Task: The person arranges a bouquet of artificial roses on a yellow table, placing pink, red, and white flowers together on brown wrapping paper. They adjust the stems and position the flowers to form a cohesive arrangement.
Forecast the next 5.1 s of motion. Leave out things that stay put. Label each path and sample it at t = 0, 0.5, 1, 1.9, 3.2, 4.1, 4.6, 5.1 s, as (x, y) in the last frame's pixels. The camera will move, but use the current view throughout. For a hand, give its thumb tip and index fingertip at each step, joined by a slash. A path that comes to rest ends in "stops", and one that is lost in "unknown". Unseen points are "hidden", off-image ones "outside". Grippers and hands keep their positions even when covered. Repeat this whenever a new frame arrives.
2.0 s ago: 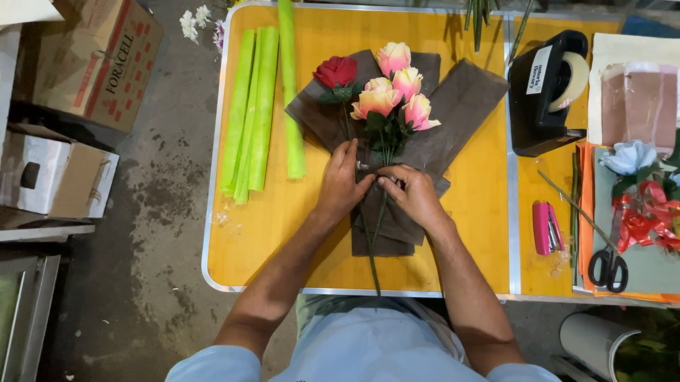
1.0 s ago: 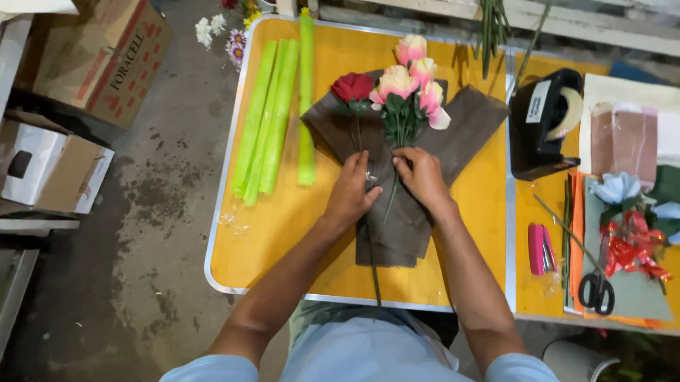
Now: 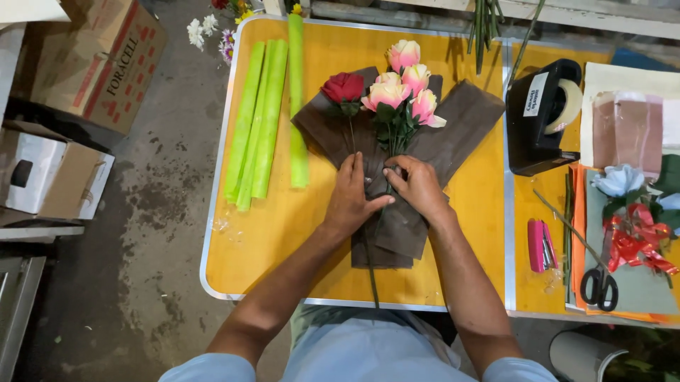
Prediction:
red artificial rose: (344, 89) (345, 89) (348, 91) (359, 109) (359, 116) (358, 114) (358, 117) (364, 121)
left hand: (391, 198)/(360, 154) (384, 187)/(363, 154) (372, 174)/(366, 158) (396, 172)/(392, 165) (389, 179)/(382, 169) (388, 175)/(384, 167) (389, 179)/(385, 171) (396, 181)/(388, 169)

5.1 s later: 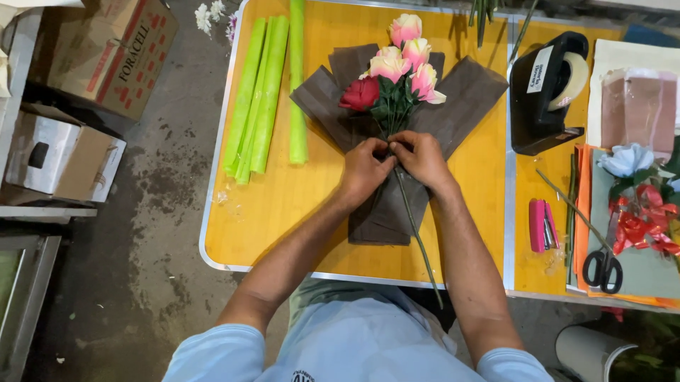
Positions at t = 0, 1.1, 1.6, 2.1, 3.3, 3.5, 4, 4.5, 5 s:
red artificial rose: (361, 95) (355, 97) (353, 96) (351, 92) (338, 80) (338, 79) (339, 78) (328, 61) (389, 31)
bunch of pink and cream roses: (401, 79) (399, 91) (398, 83) (393, 80) (399, 105) (399, 105) (383, 118) (397, 107) (420, 103)
left hand: (393, 157)/(385, 145) (384, 153)/(383, 150) (387, 151)/(378, 140) (382, 144)/(379, 142) (358, 135)/(363, 136) (361, 136)/(365, 136) (360, 135)/(361, 128) (356, 122)/(359, 122) (390, 93)/(393, 98)
right hand: (393, 143)/(388, 138) (407, 160)/(407, 154) (396, 185)/(395, 172) (388, 188)/(390, 170) (399, 171)/(405, 160) (398, 173)/(402, 162) (387, 187)/(389, 177) (406, 178)/(410, 172) (410, 173)/(414, 169)

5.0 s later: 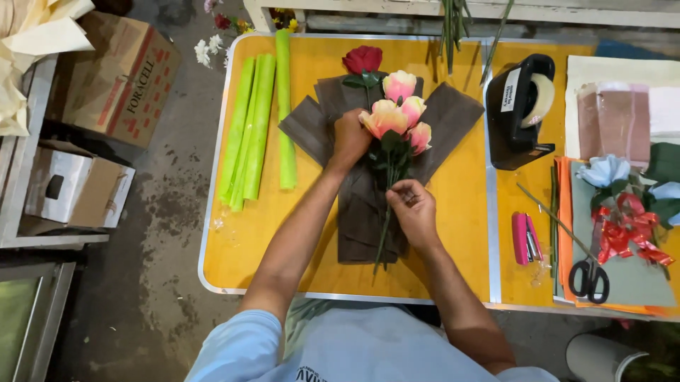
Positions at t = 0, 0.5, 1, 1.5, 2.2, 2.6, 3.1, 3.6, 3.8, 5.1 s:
red artificial rose: (363, 63) (370, 84) (357, 90) (355, 92) (357, 91) (350, 92) (306, 102) (310, 102) (313, 102) (320, 99)
bunch of pink and cream roses: (395, 127) (398, 128) (384, 132) (378, 133) (381, 133) (384, 125) (370, 104) stops
left hand: (369, 118)/(373, 122) (375, 144)/(376, 137) (366, 151)/(366, 141) (358, 153)/(357, 148) (361, 204)/(359, 195) (364, 210)/(361, 197) (348, 216)/(342, 205) (351, 216)/(345, 205) stops
right hand: (390, 192)/(394, 188) (390, 191)/(394, 187) (385, 193)/(388, 190) (377, 193)/(377, 187) (373, 194)/(375, 185) (381, 190)/(385, 182) (372, 161)/(373, 154) stops

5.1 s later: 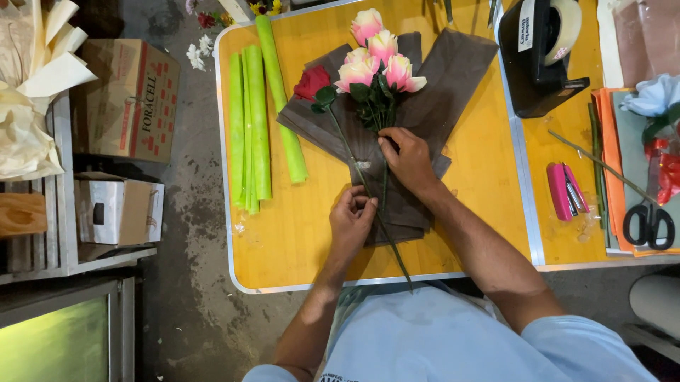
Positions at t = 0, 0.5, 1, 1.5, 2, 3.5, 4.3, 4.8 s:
red artificial rose: (314, 85) (315, 84) (314, 85) (306, 89) (306, 89) (339, 97) (342, 94) (343, 93)
bunch of pink and cream roses: (373, 79) (373, 79) (371, 71) (363, 67) (360, 68) (374, 87) (374, 82) (373, 78)
left hand: (372, 199)/(364, 187) (373, 200)/(365, 188) (372, 199)/(364, 188) (367, 202)/(359, 190) (367, 204)/(359, 190) (370, 139)/(368, 141) (374, 138)/(373, 134) (373, 139)/(373, 134)

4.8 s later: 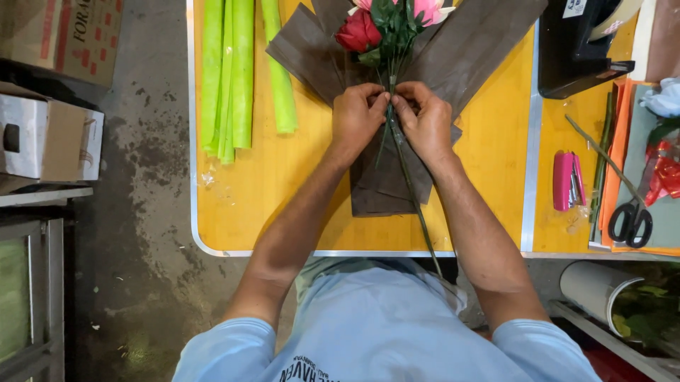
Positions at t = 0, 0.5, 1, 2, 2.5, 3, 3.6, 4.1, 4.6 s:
red artificial rose: (360, 32) (360, 32) (358, 34) (356, 30) (355, 27) (354, 31) (353, 28) (355, 26) (349, 19)
bunch of pink and cream roses: (403, 18) (402, 18) (400, 14) (398, 13) (399, 7) (403, 23) (402, 18) (403, 12) outside
left hand: (386, 96)/(386, 91) (387, 97)/(386, 92) (385, 93)/(384, 88) (380, 96)/(377, 88) (380, 94)/(377, 86) (382, 94)/(381, 91) (382, 94)/(381, 90) (384, 95)/(382, 88) (370, 92)/(371, 87)
right hand: (394, 97)/(397, 88) (394, 97)/(396, 89) (387, 133)/(390, 112) (388, 123)/(392, 108) (388, 113)/(391, 102) (391, 105)/(389, 97) (391, 104)/(390, 101) (395, 104)/(396, 96) (410, 102)/(408, 87)

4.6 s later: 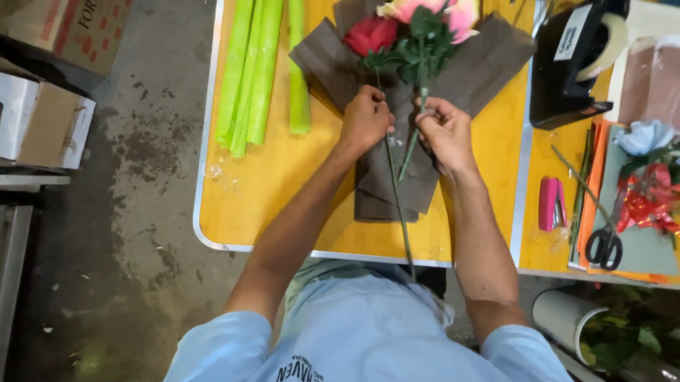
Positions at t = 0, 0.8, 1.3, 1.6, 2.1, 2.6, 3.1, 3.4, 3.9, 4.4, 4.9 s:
red artificial rose: (372, 37) (358, 33) (343, 33) (341, 37) (348, 32) (356, 35) (357, 26) (361, 30) (362, 29) (369, 26) (263, 43)
bunch of pink and cream roses: (427, 28) (410, 65) (410, 62) (408, 64) (408, 64) (416, 42) (417, 42) (418, 48) (415, 63) (407, 66) (401, 60)
left hand: (383, 105)/(384, 101) (375, 101)/(374, 94) (364, 96)/(359, 89) (366, 97)/(359, 89) (370, 100)/(369, 99) (374, 107)/(370, 101) (373, 96)/(371, 91) (375, 101)/(370, 95) (380, 102)/(374, 95) (388, 107)/(381, 94) (315, 138)/(309, 118)
right hand: (419, 119)/(418, 105) (400, 159)/(405, 143) (399, 155)/(408, 139) (394, 221)/(376, 232) (402, 144)/(402, 132) (407, 119)/(410, 104) (406, 119)/(406, 105) (406, 124)/(405, 110) (406, 144)/(404, 131) (399, 144)/(401, 131) (396, 141)/(397, 128)

